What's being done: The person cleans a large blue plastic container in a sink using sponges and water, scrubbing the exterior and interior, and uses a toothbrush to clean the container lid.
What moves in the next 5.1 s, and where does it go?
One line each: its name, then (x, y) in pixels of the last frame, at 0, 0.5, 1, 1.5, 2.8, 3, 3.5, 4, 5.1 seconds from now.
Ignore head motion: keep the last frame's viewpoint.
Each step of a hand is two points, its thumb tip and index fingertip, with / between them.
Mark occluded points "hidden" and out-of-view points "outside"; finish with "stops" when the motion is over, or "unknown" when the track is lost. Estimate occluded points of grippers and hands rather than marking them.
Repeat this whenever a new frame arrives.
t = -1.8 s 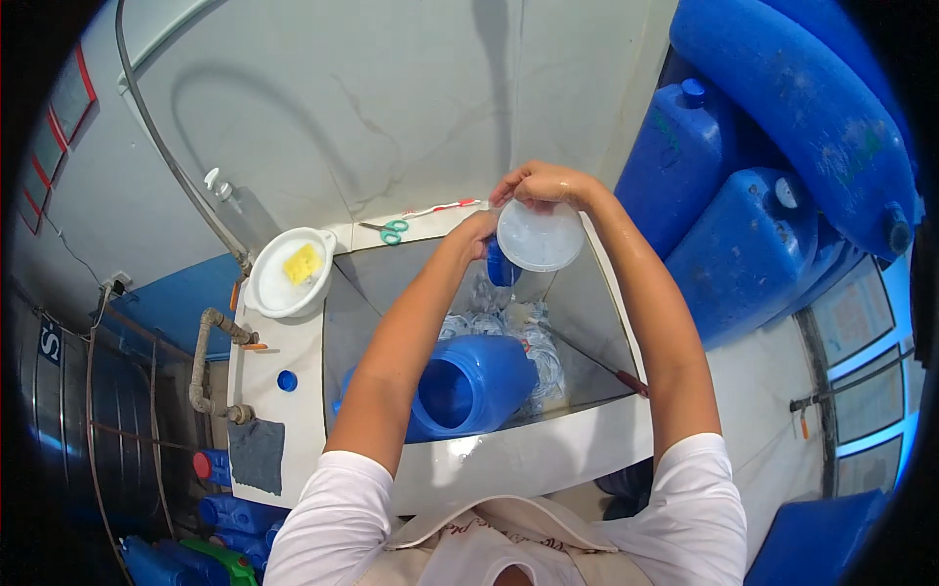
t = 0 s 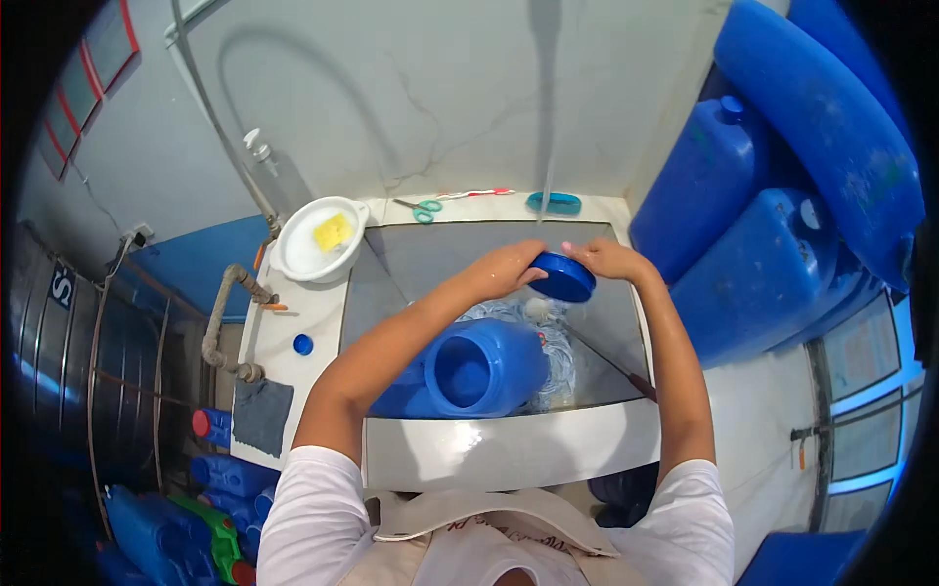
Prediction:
large blue water container with spigot: (462, 369) (462, 369) (462, 369) (475, 364) (536, 366) (532, 363) (525, 363) (499, 364) (487, 363)
large blue screw lid: (562, 277) (515, 238) (462, 368) (515, 358) (622, 353) (619, 351) (606, 354) (589, 356) (548, 360)
small blue cap: (302, 344) (311, 331) (320, 319) (348, 348) (555, 210) (548, 210) (450, 348) (431, 357) (397, 373)
left hand: (544, 274)/(542, 253) (319, 333)/(308, 324) (333, 310)/(325, 305) (366, 340)/(356, 332) (554, 201)/(558, 203) (548, 203)/(553, 203) (464, 349)/(464, 327) (431, 360)/(411, 368) (476, 383)/(474, 362)
right hand: (568, 255)/(574, 254) (508, 217)/(514, 206) (456, 338)/(451, 319) (487, 383)/(488, 354) (598, 371)/(599, 342) (596, 370)/(595, 341) (581, 371)/(580, 341) unknown

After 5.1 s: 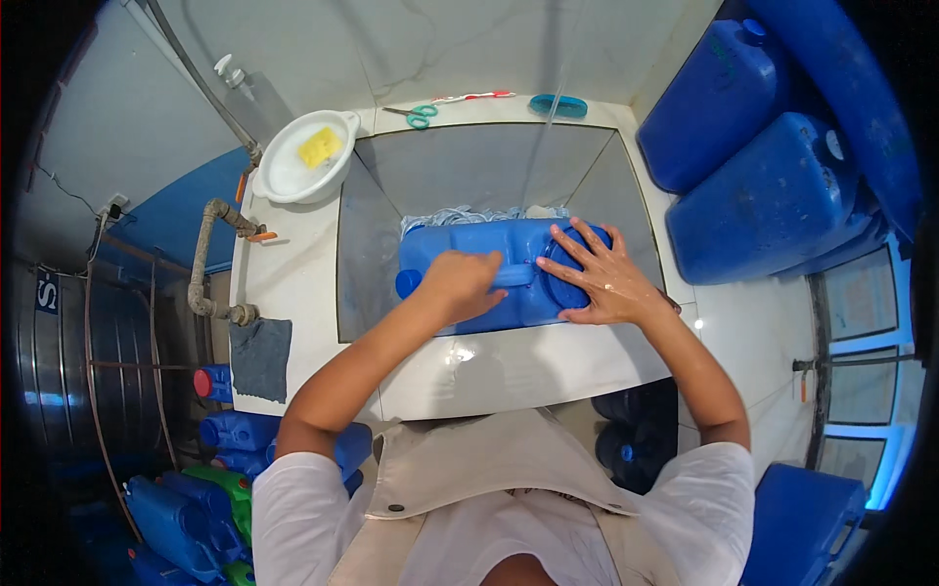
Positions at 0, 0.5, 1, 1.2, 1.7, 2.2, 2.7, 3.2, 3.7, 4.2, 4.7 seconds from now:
large blue water container with spigot: (502, 272) (506, 272) (502, 273) (503, 272) (503, 260) (454, 278) (445, 283) stops
large blue screw lid: (575, 265) (586, 269) (584, 270) (582, 267) (581, 224) (586, 215) (528, 186) stops
small blue cap: (409, 283) (409, 283) (409, 283) (409, 283) (418, 276) (361, 292) stops
left hand: (498, 292)/(495, 269) (505, 289)/(500, 271) (506, 291)/(500, 272) (501, 288)/(495, 271) (508, 258)/(497, 244) (427, 298)/(423, 278) (496, 227)/(491, 227) (509, 245)/(508, 230) (496, 241)/(491, 237) (490, 237)/(481, 233) (488, 237)/(481, 233)
right hand: (567, 309)/(544, 263) (581, 261)/(630, 250) (568, 278)/(591, 218) (583, 269)/(614, 248) (565, 271)/(558, 204) (601, 222)/(579, 208) (522, 198)/(539, 159) (515, 199)/(543, 156) unknown

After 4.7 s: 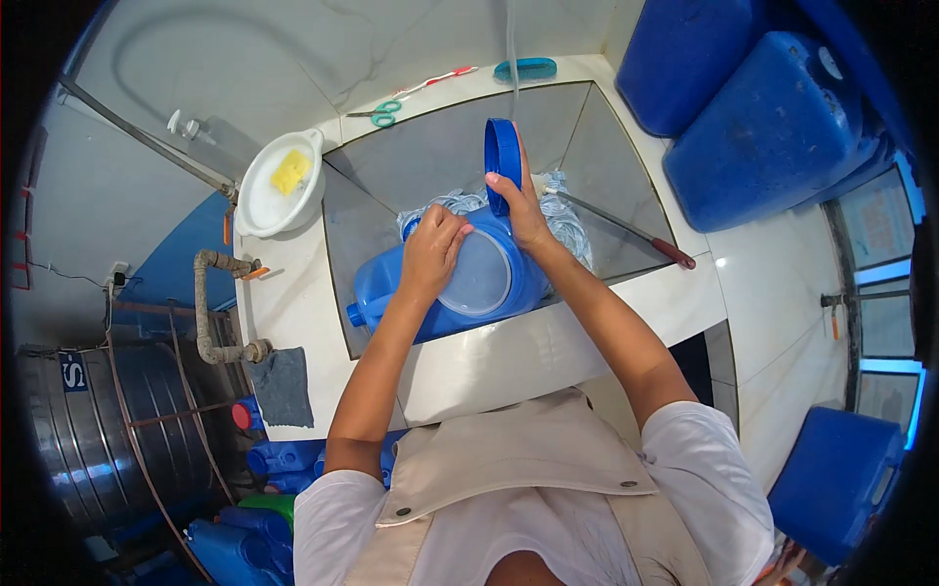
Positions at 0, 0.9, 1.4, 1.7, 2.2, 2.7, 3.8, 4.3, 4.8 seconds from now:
large blue water container with spigot: (445, 278) (445, 278) (445, 278) (445, 278) (436, 281) (500, 241) (518, 223) (509, 193) (471, 211)
large blue screw lid: (502, 167) (499, 167) (498, 167) (513, 168) (481, 261) (581, 197) (591, 178) (532, 99) (487, 113)
small blue cap: (357, 314) (357, 314) (357, 314) (357, 314) (377, 291) (402, 264) (420, 233) hidden hidden
left hand: (469, 227)/(462, 224) (473, 239)/(472, 226) (475, 241)/(475, 227) (500, 231)/(477, 200) (418, 305)/(410, 281) (489, 239)/(485, 229) (506, 212)/(500, 205) (501, 130)/(484, 118) (441, 203)/(433, 187)
right hand: (489, 177)/(513, 127) (482, 182)/(509, 127) (481, 182)/(514, 129) (507, 178)/(522, 139) (485, 322)/(444, 280) (544, 184)/(576, 159) (562, 141)/(592, 143) (493, 56)/(491, 62) (521, 52)/(512, 58)

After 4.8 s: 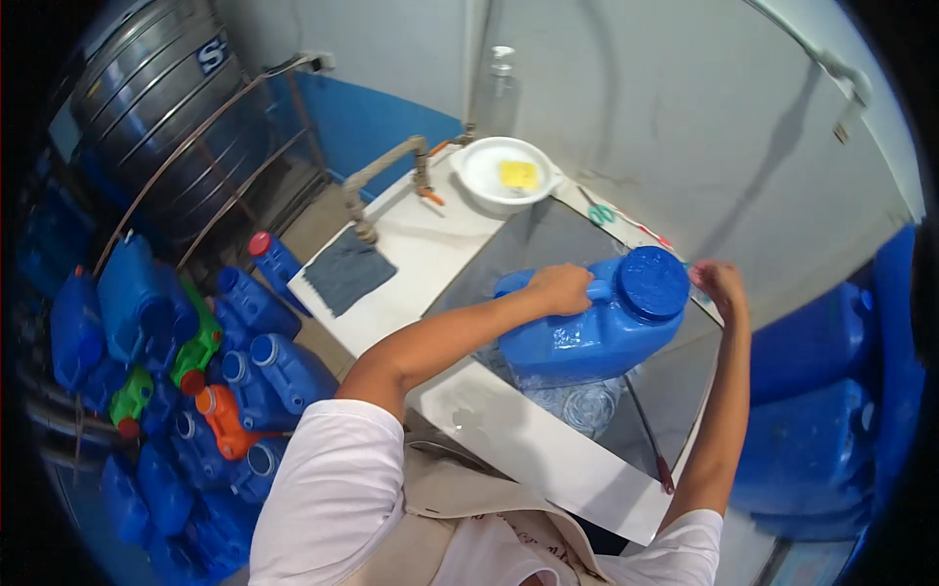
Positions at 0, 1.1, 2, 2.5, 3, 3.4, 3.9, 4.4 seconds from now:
large blue water container with spigot: (590, 325) (164, 192) (216, 253) (229, 270) (227, 271) (227, 271) hidden hidden
large blue screw lid: (653, 281) hidden (246, 253) (273, 278) (269, 271) (269, 271) hidden hidden
large blue water container: hidden (289, 376) (289, 376) (289, 376) (289, 382) (269, 377) (132, 291) (531, 168)
large blue lid with white seal: hidden (258, 352) (258, 352) (258, 352) (264, 361) (243, 337) (164, 302) hidden
left hand: (583, 302)/(586, 288) (94, 219)/(93, 223) (231, 280)/(227, 283) (256, 301)/(250, 303) (281, 375)/(268, 380) (255, 375)/(256, 382) (99, 247)/(99, 230) outside
right hand: (705, 267)/(697, 266) (320, 170)/(314, 175) (267, 277)/(275, 264) (286, 293)/(289, 278) (309, 332)/(316, 329) (258, 321)/(258, 313) (315, 223)/(316, 210) (723, 356)/(714, 343)

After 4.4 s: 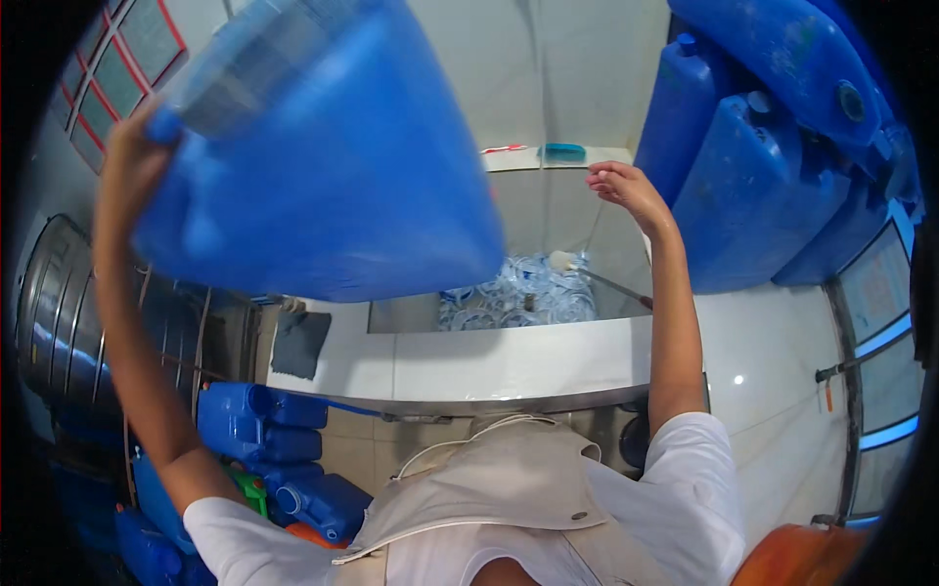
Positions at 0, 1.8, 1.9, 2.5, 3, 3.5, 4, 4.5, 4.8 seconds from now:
large blue water container: (323, 161) (554, 281) (552, 283) (560, 285) (557, 282) (557, 282) (547, 275) stops
small blue cap: hidden (499, 280) (497, 282) (500, 273) (498, 272) (478, 248) (435, 242) (407, 250) (395, 257)
teal-handled scissors: hidden (524, 194) (526, 198) (534, 216) (533, 220) (534, 216) (454, 262) (419, 274) (408, 276)
white plastic cap seal strip: hidden hidden hidden hidden hidden hidden (438, 238) (411, 247) (416, 246)
left hand: (172, 131)/(176, 113) (500, 282)/(485, 277) (496, 284)/(482, 280) (510, 291)/(499, 265) (506, 267)/(492, 270) (497, 255)/(489, 255) (441, 245)/(437, 233) (416, 252)/(412, 240) (408, 264)/(402, 250)
right hand: (601, 174)/(589, 172) (533, 202)/(543, 204) (536, 208)/(546, 210) (538, 236)/(551, 228) (538, 237)/(552, 232) (538, 234)/(552, 231) (470, 264)/(461, 301) (423, 283)/(429, 309) (420, 271)/(428, 296)

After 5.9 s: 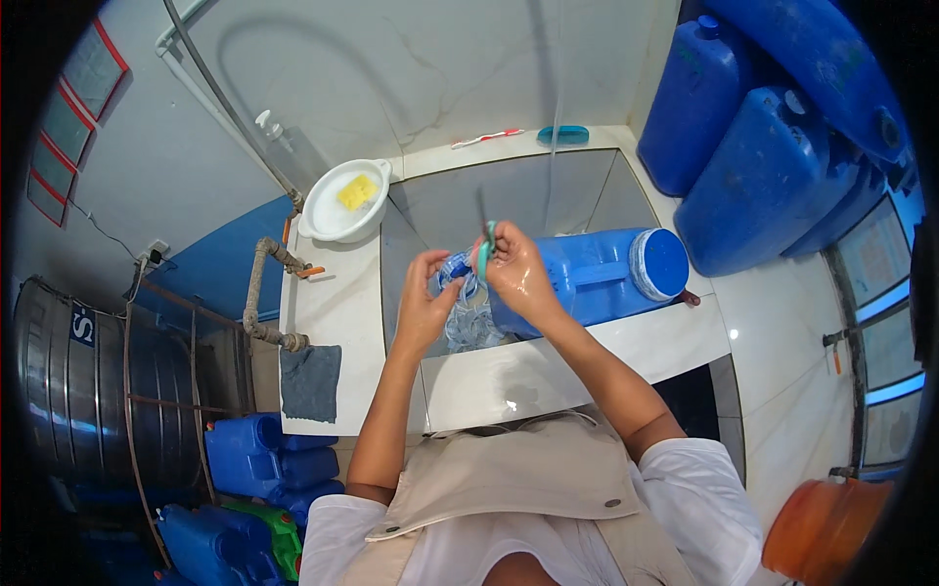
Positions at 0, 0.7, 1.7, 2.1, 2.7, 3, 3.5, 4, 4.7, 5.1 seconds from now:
large blue water container: (584, 280) (584, 280) (582, 283) (483, 303) stops
large blue lid with white seal: (662, 264) (662, 264) (664, 265) (542, 282) (515, 292) (506, 293) (521, 291) (515, 293) (512, 289) (489, 278)
small blue cap: (455, 267) (461, 249) (357, 298) stops
teal-handled scissors: (486, 243) (492, 186) (678, 214) (585, 234) (485, 225) (544, 229) (477, 215) (522, 247) (557, 283) (472, 219)
white plastic cap seal strip: (468, 261) (480, 230) hidden hidden hidden hidden hidden hidden hidden hidden
left hand: (461, 281)/(451, 263) (476, 257)/(466, 255) (370, 290)/(345, 279) (522, 261)/(518, 246) (489, 327)/(484, 306) (484, 269)/(484, 251) (485, 312)/(475, 303) (482, 299)/(488, 291) (462, 271)/(481, 264) (435, 295)/(463, 289)
right hand: (474, 260)/(481, 245) (491, 205)/(501, 191) (672, 212)/(674, 221) (576, 234)/(578, 232) (475, 231)/(475, 239) (531, 231)/(529, 225) (468, 204)/(462, 227) (510, 245)/(516, 244) (543, 273)/(551, 256) (464, 217)/(464, 228)

